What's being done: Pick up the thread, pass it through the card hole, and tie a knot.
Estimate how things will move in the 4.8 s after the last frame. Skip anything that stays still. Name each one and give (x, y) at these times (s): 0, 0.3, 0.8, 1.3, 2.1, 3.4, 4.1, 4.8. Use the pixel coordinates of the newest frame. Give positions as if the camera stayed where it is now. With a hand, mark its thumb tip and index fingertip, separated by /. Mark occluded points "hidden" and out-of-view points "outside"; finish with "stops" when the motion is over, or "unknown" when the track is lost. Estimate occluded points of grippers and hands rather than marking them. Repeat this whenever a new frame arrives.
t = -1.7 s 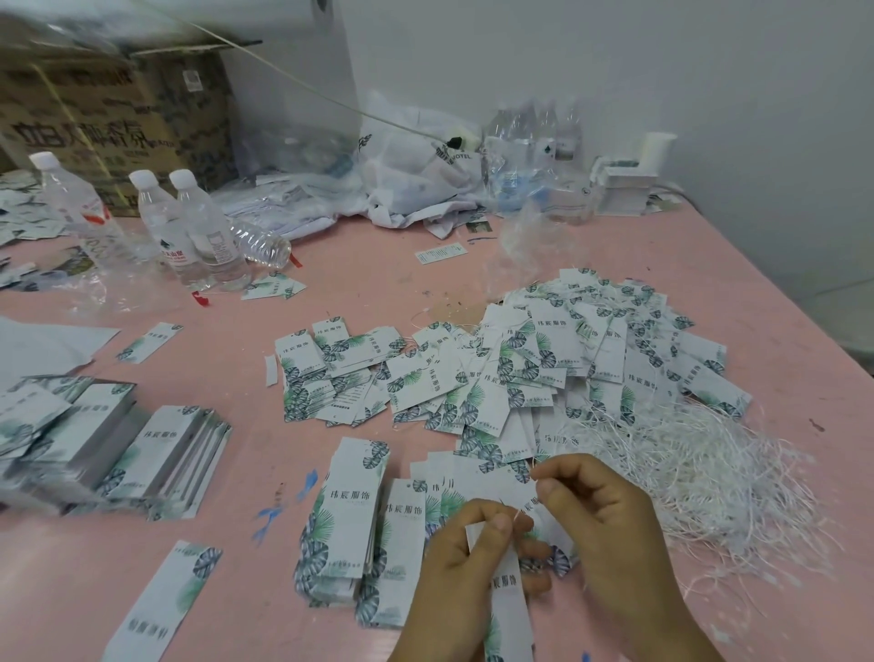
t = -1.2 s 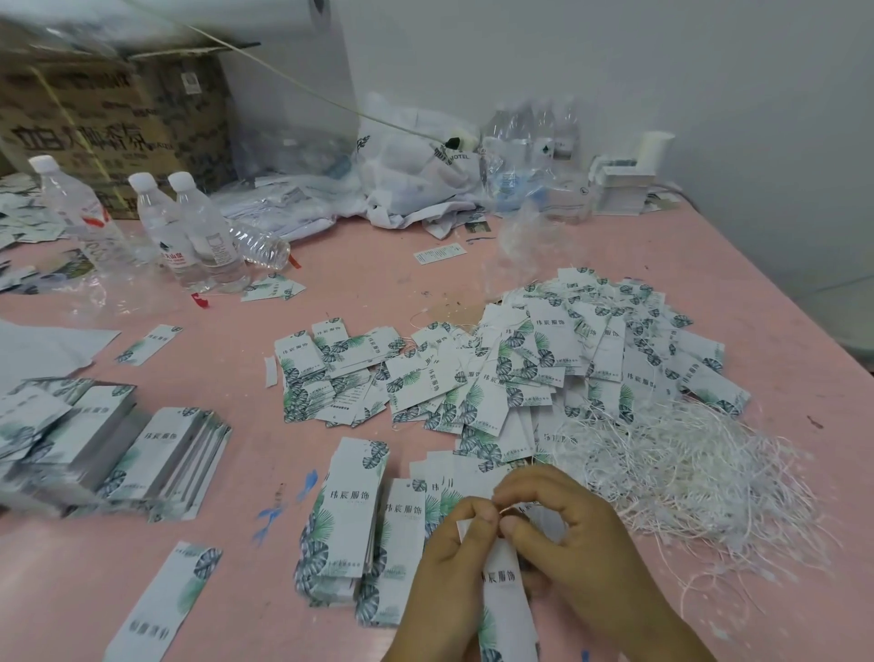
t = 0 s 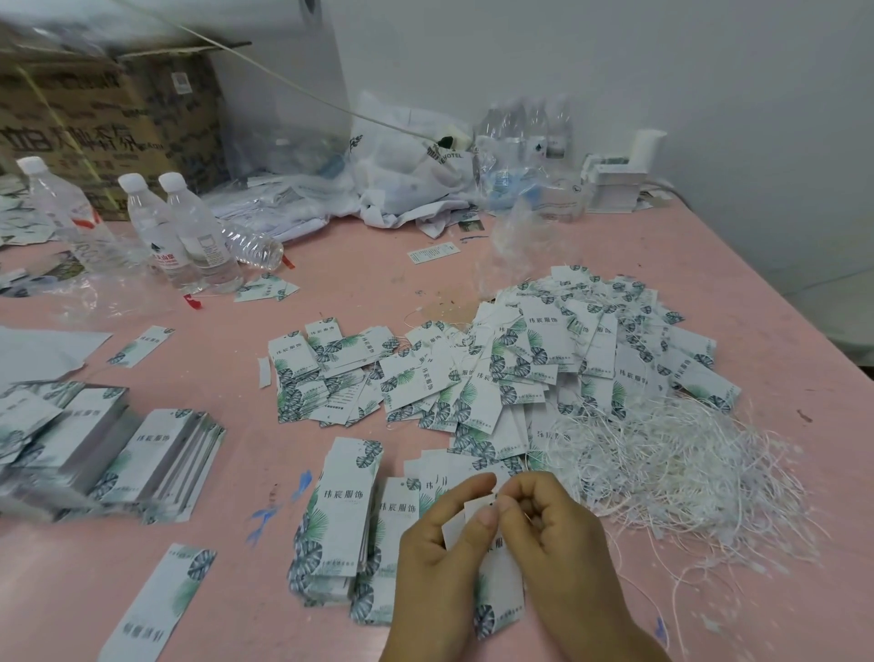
white leaf-print tag cards: (492, 566) (494, 566) (488, 564) (502, 566) (519, 585) (524, 584) (508, 557) (523, 577)
white thread: (497, 500) (497, 494) (488, 502) (504, 498) (489, 509) (487, 507) (463, 508) (488, 529)
left hand: (509, 517)/(495, 478) (490, 505)/(493, 483) (500, 509)/(475, 480) (471, 492)/(457, 475) (493, 513)/(472, 482) (478, 505)/(482, 512) (424, 481)/(430, 493) (488, 507)/(481, 502)
right hand: (494, 504)/(496, 497) (503, 497)/(503, 494) (491, 511)/(486, 512) (553, 468)/(539, 472) (486, 511)/(484, 520) (491, 504)/(488, 508) (577, 464)/(561, 453) (509, 499)/(505, 500)

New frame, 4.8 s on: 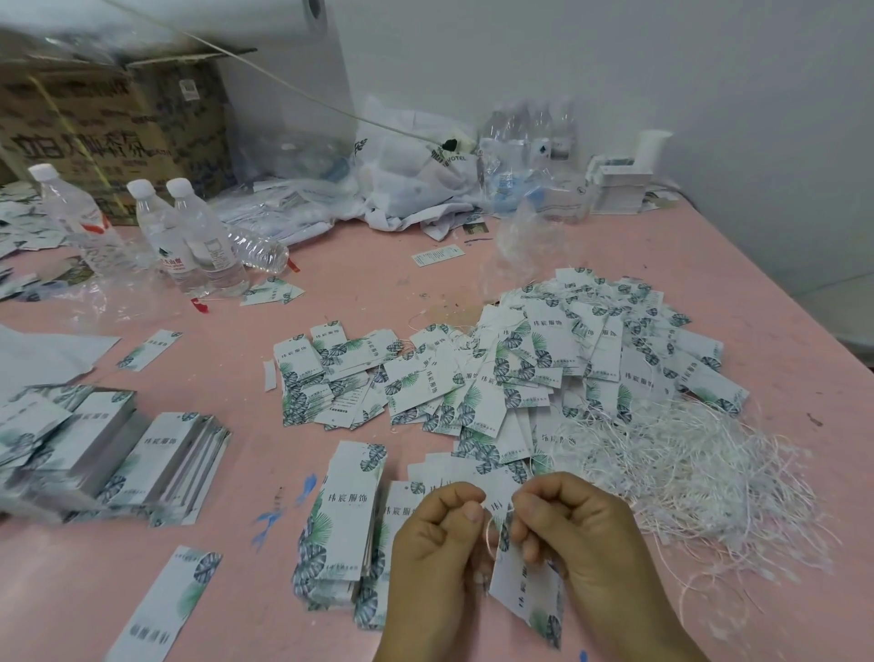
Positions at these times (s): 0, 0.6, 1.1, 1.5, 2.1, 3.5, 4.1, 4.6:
white leaf-print tag cards: (527, 583) (511, 569) (531, 590) (532, 590) (537, 592) (512, 584) (524, 531) (526, 541)
white thread: (492, 534) (492, 509) (504, 519) (503, 517) (508, 524) (455, 522) hidden hidden
left hand: (492, 512)/(485, 506) (456, 507)/(450, 489) (500, 524)/(506, 512) (505, 529)/(507, 516) (512, 538)/(515, 530) (447, 515)/(439, 516) (502, 516)/(495, 527) (520, 541)/(493, 521)
right hand: (513, 504)/(509, 505) (524, 496)/(521, 486) (510, 510)/(505, 514) (507, 516)/(508, 518) (509, 524)/(511, 534) (496, 583)/(473, 534) (525, 503)/(498, 483) (503, 529)/(486, 498)

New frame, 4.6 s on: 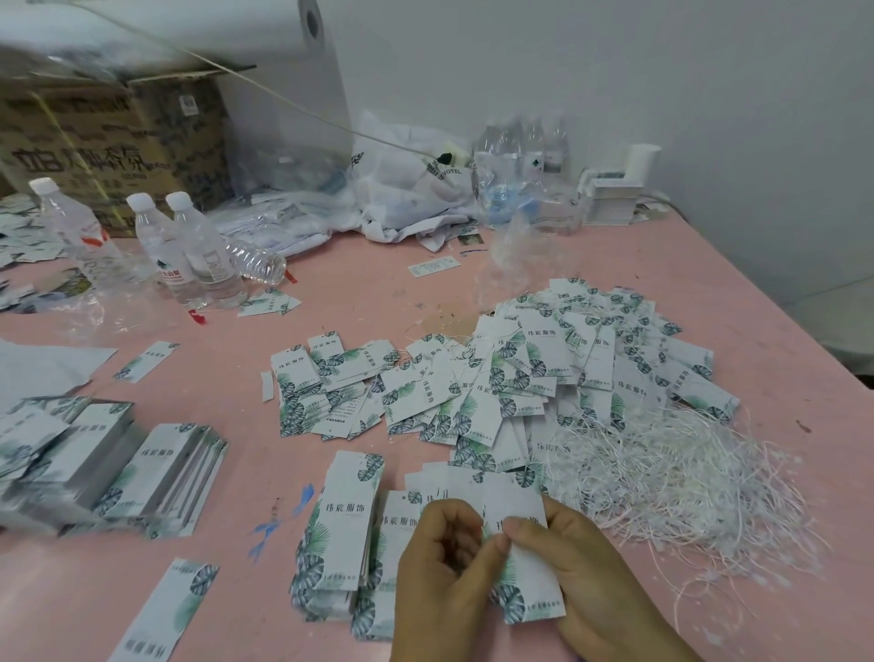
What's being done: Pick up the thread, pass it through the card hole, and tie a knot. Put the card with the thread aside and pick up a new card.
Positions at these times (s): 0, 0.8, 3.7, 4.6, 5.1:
white leaf-print tag cards: (522, 549) (553, 346) (547, 353) stops
white leaf-print tag cards: (343, 520) (343, 520) (473, 538) (497, 584) (501, 593)
white thread: hidden hidden (594, 456) (593, 482) (520, 516)
left hand: (515, 548)/(489, 529) (499, 546)/(500, 530) (440, 472)/(462, 448) (526, 528)/(514, 512) (523, 515)/(525, 526)
right hand: (499, 537)/(482, 506) (589, 341)/(591, 325) (586, 468)/(575, 456) (592, 485)/(593, 487) (523, 528)/(517, 522)

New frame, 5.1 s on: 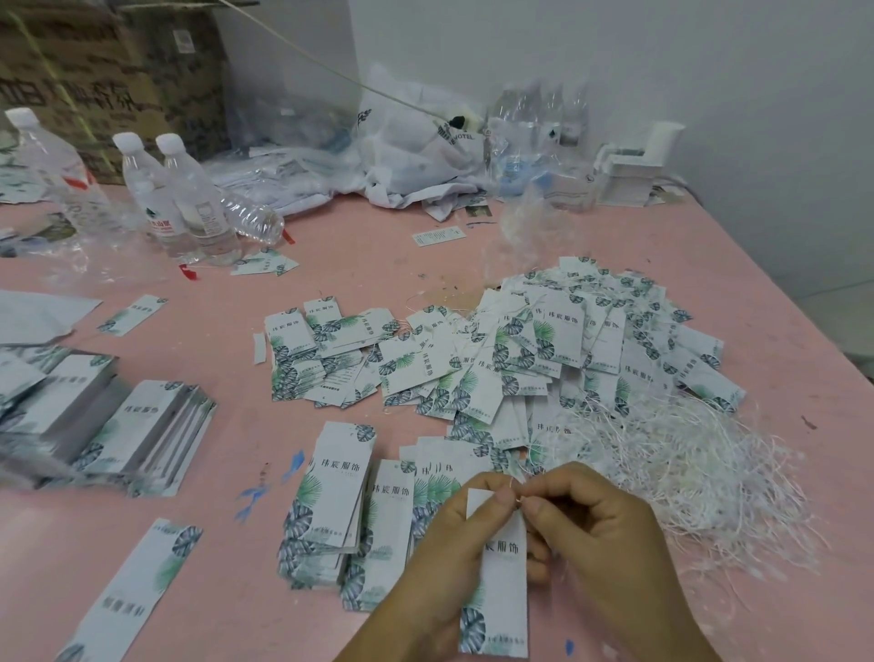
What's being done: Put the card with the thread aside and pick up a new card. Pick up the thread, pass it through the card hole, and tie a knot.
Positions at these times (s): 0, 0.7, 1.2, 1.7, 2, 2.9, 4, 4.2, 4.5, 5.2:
white leaf-print tag cards: (496, 573) (467, 544) (491, 568) (496, 581) (500, 583) (505, 547) (490, 534) stops
white thread: (520, 497) (538, 478) (516, 496) (506, 493) (526, 491) (520, 490) (518, 489) (534, 481) (510, 497) (500, 490)
left hand: (523, 495)/(524, 507) (469, 462)/(461, 467) (519, 491)/(512, 501) (524, 507)/(526, 506) (508, 529)/(550, 506) (531, 514)/(517, 464) (502, 483)/(491, 465) (498, 484)/(484, 464) (504, 490)/(497, 471) (459, 471)/(490, 485)
right hand: (522, 509)/(517, 503) (614, 496)/(619, 496) (536, 503)/(536, 470) (512, 506)/(497, 473) (533, 488)/(527, 485) (520, 495)/(520, 497) (552, 474)/(536, 459) (601, 457)/(590, 444) (517, 499)/(516, 475) (502, 494)/(503, 502)

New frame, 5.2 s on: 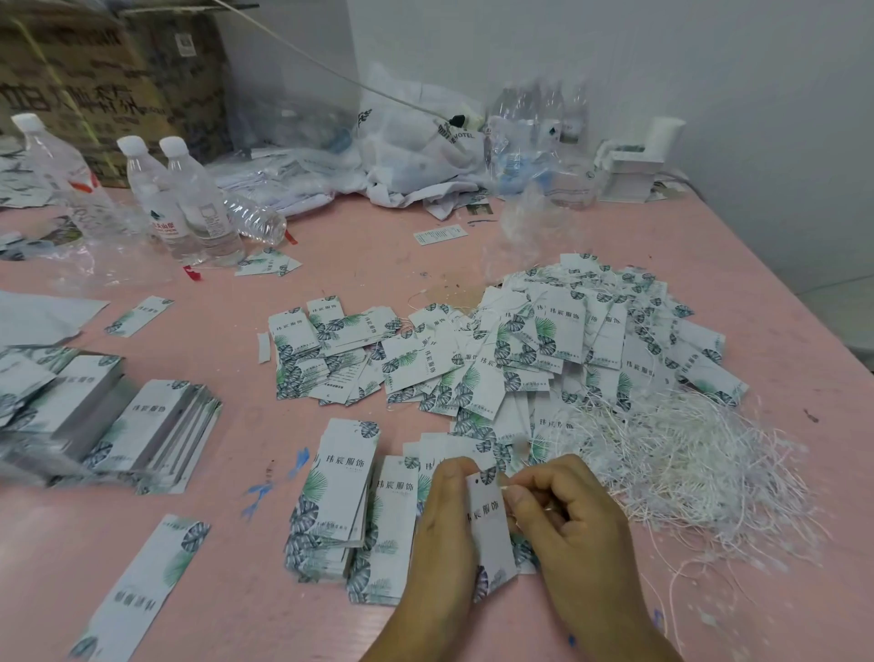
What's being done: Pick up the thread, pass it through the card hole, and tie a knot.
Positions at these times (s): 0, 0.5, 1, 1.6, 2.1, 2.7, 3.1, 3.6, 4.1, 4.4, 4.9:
white leaf-print tag cards: (490, 532) (499, 536) (512, 535) (498, 524) (469, 518) (500, 517) (519, 517) (496, 511) (516, 553) (511, 567) (505, 559)
white thread: (503, 485) (503, 476) (510, 472) (524, 466) (489, 456) (472, 470) (472, 472) (469, 474) (521, 484) (524, 491) (512, 480)
left hand: (462, 466)/(493, 480) (483, 464)/(505, 492) (510, 488)/(512, 481) (475, 469)/(468, 470) (440, 450)/(438, 464) (429, 443)/(423, 437) (406, 435)/(417, 425) (399, 430)/(415, 414) (502, 474)/(500, 480) (512, 491)/(527, 500) (497, 488)/(510, 493)
right hand: (505, 488)/(506, 495) (505, 487)/(504, 487) (510, 487)/(513, 482) (553, 480)/(540, 444) (557, 478)/(555, 443) (556, 486)/(544, 447) (554, 475)/(529, 444) (530, 481)/(521, 454) (554, 471)/(543, 452) (523, 479)/(523, 455) (516, 488)/(514, 475)

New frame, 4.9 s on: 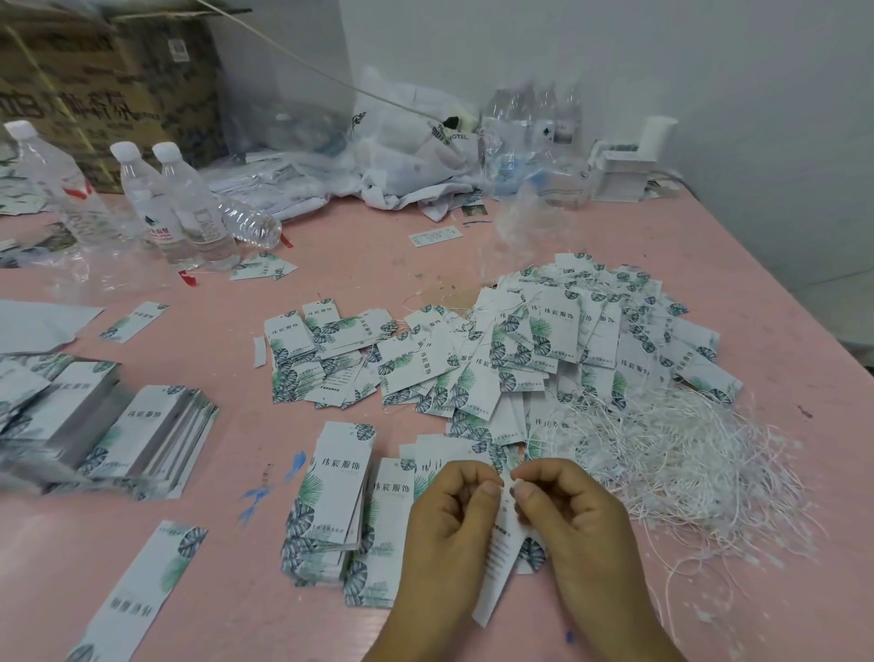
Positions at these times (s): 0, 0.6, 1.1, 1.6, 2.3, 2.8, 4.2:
white leaf-print tag cards: (500, 560) (506, 546) (509, 545) (512, 542) (512, 545) (510, 549) (452, 597)
white thread: (507, 480) (513, 486) (508, 482) (512, 482) (512, 485) (511, 487) (404, 479)
left hand: (491, 489)/(504, 493) (508, 487)/(513, 488) (501, 487)/(508, 495) (503, 488)/(507, 500) (504, 489)/(507, 503) (507, 490)/(509, 501) (412, 435)/(410, 447)
right hand: (511, 488)/(508, 475) (516, 486)/(513, 472) (510, 491)/(510, 475) (511, 490)/(511, 476) (511, 489)/(507, 479) (511, 491)/(504, 493) (464, 567)/(450, 542)

